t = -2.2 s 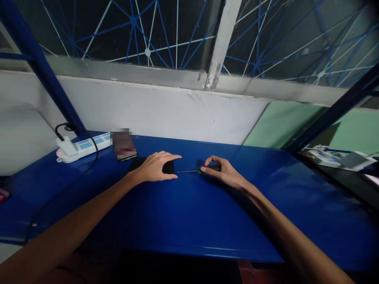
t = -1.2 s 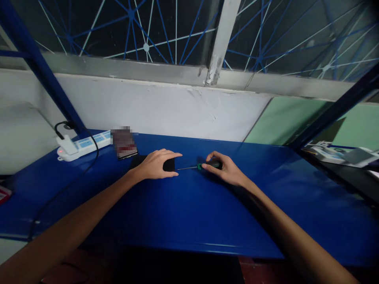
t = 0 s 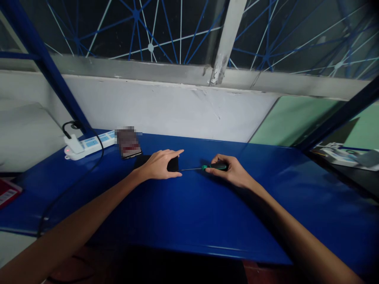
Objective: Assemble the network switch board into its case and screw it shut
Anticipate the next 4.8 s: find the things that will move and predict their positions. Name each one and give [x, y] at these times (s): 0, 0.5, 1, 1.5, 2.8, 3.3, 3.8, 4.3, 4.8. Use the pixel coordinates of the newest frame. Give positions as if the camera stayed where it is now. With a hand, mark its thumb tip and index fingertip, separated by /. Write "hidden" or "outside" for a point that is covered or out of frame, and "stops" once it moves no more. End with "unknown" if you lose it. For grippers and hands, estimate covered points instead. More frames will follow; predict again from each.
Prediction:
left hand: [181, 175]/[184, 149] [182, 176]/[185, 151] [183, 183]/[192, 155] stops
right hand: [207, 169]/[214, 169] [208, 162]/[217, 174] [212, 159]/[223, 171] [210, 161]/[221, 173] [207, 168]/[211, 171] [206, 174]/[216, 171] [207, 168]/[212, 174] [206, 173]/[214, 169] [209, 169]/[213, 173]

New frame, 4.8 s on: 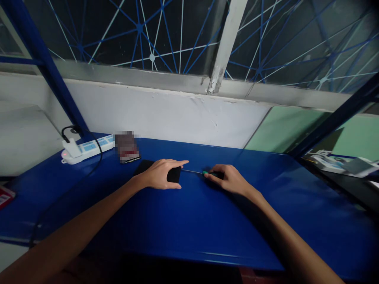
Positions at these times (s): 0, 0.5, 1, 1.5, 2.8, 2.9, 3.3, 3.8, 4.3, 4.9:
left hand: [181, 187]/[189, 161] [185, 188]/[190, 161] [186, 187]/[190, 159] [185, 187]/[189, 160] [185, 187]/[189, 161] [185, 187]/[189, 161] [185, 187]/[189, 161] [185, 187]/[189, 161] [182, 168]/[184, 165] [183, 167]/[184, 165]

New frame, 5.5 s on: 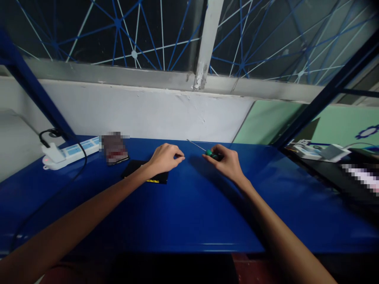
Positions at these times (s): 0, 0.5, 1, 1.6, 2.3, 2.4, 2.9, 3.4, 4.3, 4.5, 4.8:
green and black screwdriver: [207, 152] [206, 156] [196, 169] [190, 176] stops
left hand: [183, 158]/[184, 158] [174, 167]/[176, 159] [165, 184]/[171, 160] [165, 178]/[169, 157] stops
right hand: [205, 156]/[212, 157] [201, 158]/[211, 164] [195, 167]/[204, 177] [189, 174]/[198, 183] [188, 175]/[195, 182] [188, 175]/[196, 183] [188, 176]/[195, 181] [189, 176]/[196, 182] [188, 176]/[198, 182] [188, 176]/[196, 182] [191, 174]/[196, 181]

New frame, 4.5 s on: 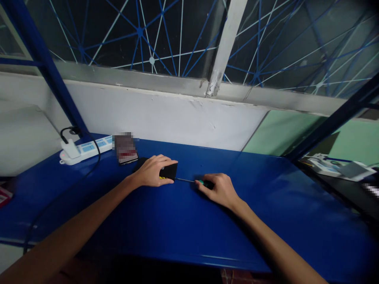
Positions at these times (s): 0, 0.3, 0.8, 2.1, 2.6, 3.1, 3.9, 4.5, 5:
left hand: [173, 181]/[178, 163] [173, 181]/[178, 163] [173, 181]/[179, 163] [172, 180]/[178, 162] [173, 182]/[180, 164] [173, 180]/[179, 162] [180, 177]/[183, 180] stops

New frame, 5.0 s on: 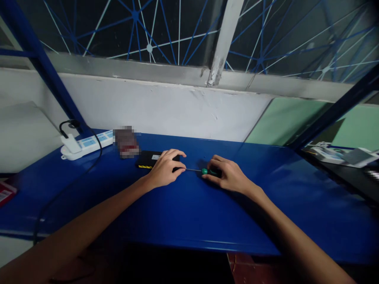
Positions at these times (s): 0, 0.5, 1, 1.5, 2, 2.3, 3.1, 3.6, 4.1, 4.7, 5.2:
green and black screwdriver: [204, 171] [204, 169] [204, 170] [204, 170] [205, 169] [207, 166] [214, 158] stops
left hand: [184, 168]/[186, 170] [184, 167]/[186, 170] [185, 167]/[186, 170] [185, 168]/[186, 169] [185, 167]/[187, 167] [182, 161]/[183, 163] [187, 171]/[182, 172] [186, 173]/[185, 169] [182, 168]/[182, 171] [183, 170]/[189, 163] [169, 168]/[172, 150]
right hand: [204, 175]/[209, 172] [205, 170]/[207, 172] [205, 175]/[209, 169] [204, 174]/[210, 173] [210, 173]/[211, 169] [212, 170]/[214, 167] [215, 163]/[220, 162] stops

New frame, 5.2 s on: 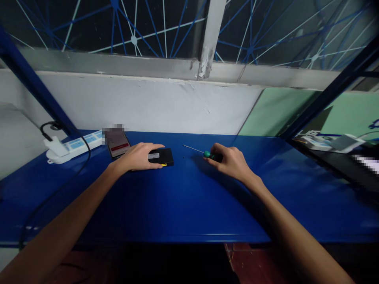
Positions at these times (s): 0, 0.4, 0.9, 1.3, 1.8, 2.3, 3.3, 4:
black network switch: [152, 158] [150, 159] [152, 161] [157, 170] [156, 166] [155, 165] stops
green and black screwdriver: [205, 154] [206, 155] [205, 155] [206, 153] [203, 164] stops
left hand: [162, 165]/[165, 147] [161, 160]/[161, 139] [137, 158]/[164, 150] [145, 172]/[162, 158] [170, 185]/[177, 157] [178, 185]/[182, 162] stops
right hand: [208, 158]/[213, 157] [208, 159]/[212, 157] [208, 160]/[211, 159] [204, 157]/[210, 158] [199, 164]/[213, 173] [198, 164]/[214, 173] [198, 164]/[213, 174] [198, 163]/[208, 174]

